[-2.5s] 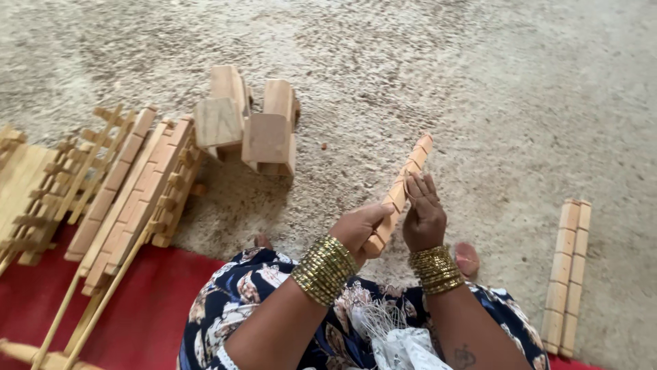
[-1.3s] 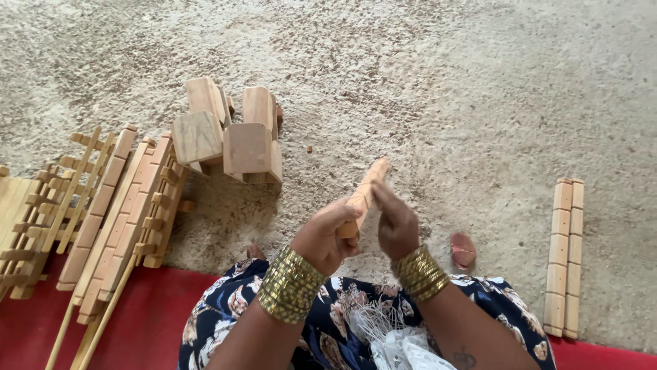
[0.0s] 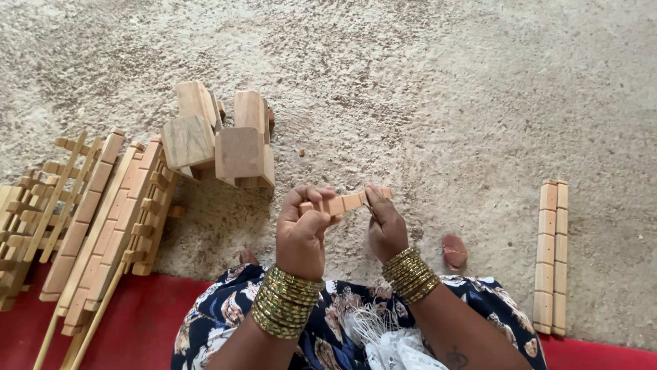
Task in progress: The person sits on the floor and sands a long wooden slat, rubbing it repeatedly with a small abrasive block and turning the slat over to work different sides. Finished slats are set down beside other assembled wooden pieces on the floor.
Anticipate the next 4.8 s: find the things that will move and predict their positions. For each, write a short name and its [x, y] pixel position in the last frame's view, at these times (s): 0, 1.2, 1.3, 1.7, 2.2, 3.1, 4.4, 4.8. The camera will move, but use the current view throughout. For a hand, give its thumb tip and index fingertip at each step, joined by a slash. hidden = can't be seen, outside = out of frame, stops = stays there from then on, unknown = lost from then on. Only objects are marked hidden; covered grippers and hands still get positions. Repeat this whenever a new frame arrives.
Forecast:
grooved wooden slat: [349, 201] [340, 204] [340, 202] [330, 198] [339, 203] [340, 203] [345, 210] [342, 212]
reddish sandpaper piece: [368, 198] [365, 198] [361, 198] [361, 197] [361, 197] [374, 198] [383, 201] [381, 203]
left hand: [324, 217]/[320, 200] [289, 185]/[299, 196] [281, 182]/[291, 197] [253, 170]/[266, 183] [273, 178]/[282, 186] [291, 177]/[300, 183] [304, 196]/[311, 205] [302, 192]/[309, 196]
right hand: [377, 210]/[367, 185] [375, 214]/[363, 190] [372, 212]/[361, 192] [375, 210]/[363, 188] [369, 207]/[361, 186] [366, 200]/[371, 196] [380, 205]/[372, 195] [376, 209]/[371, 199]

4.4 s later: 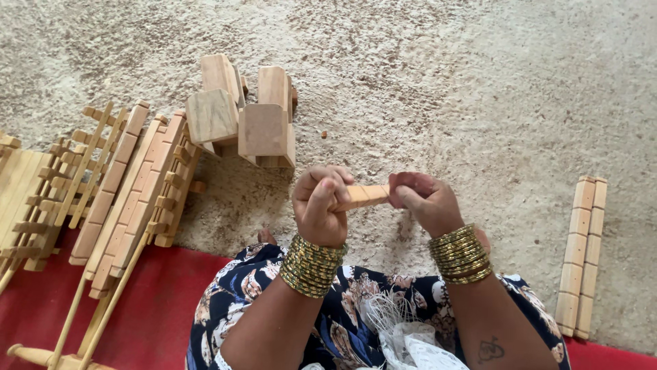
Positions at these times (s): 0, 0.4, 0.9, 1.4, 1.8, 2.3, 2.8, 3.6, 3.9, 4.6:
reddish sandpaper piece: [407, 188] [404, 190] [402, 189] [400, 194] [402, 193] [412, 186] [403, 188] [391, 190] [375, 207] hidden
left hand: [328, 178]/[335, 187] [326, 174]/[333, 179] [305, 168]/[323, 181] [338, 174]/[350, 187] [349, 178]/[364, 189] [348, 173]/[365, 183] [314, 164]/[328, 164] [309, 169]/[317, 177] [342, 183]/[347, 185] [315, 184]/[323, 195]
right hand: [404, 192]/[396, 182] [398, 196]/[394, 186] [394, 193]/[391, 185] [389, 198]/[386, 192] [396, 191]/[388, 185] [411, 182]/[405, 173] [391, 192]/[380, 170] [395, 195]/[389, 171] [382, 206]/[366, 187] [368, 194]/[363, 187]

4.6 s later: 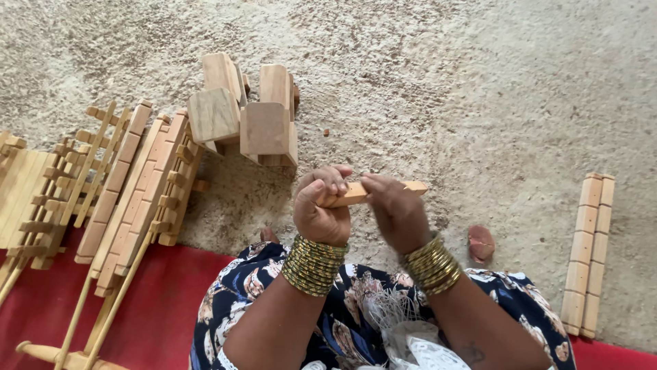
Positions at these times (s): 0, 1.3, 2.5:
grooved wooden slat: [370, 192] [386, 198] [372, 194]
left hand: [318, 182]/[326, 193] [361, 195]/[363, 186] [335, 195]/[332, 162]
right hand: [371, 192]/[366, 185] [371, 209]/[367, 189] [373, 192]/[355, 180]

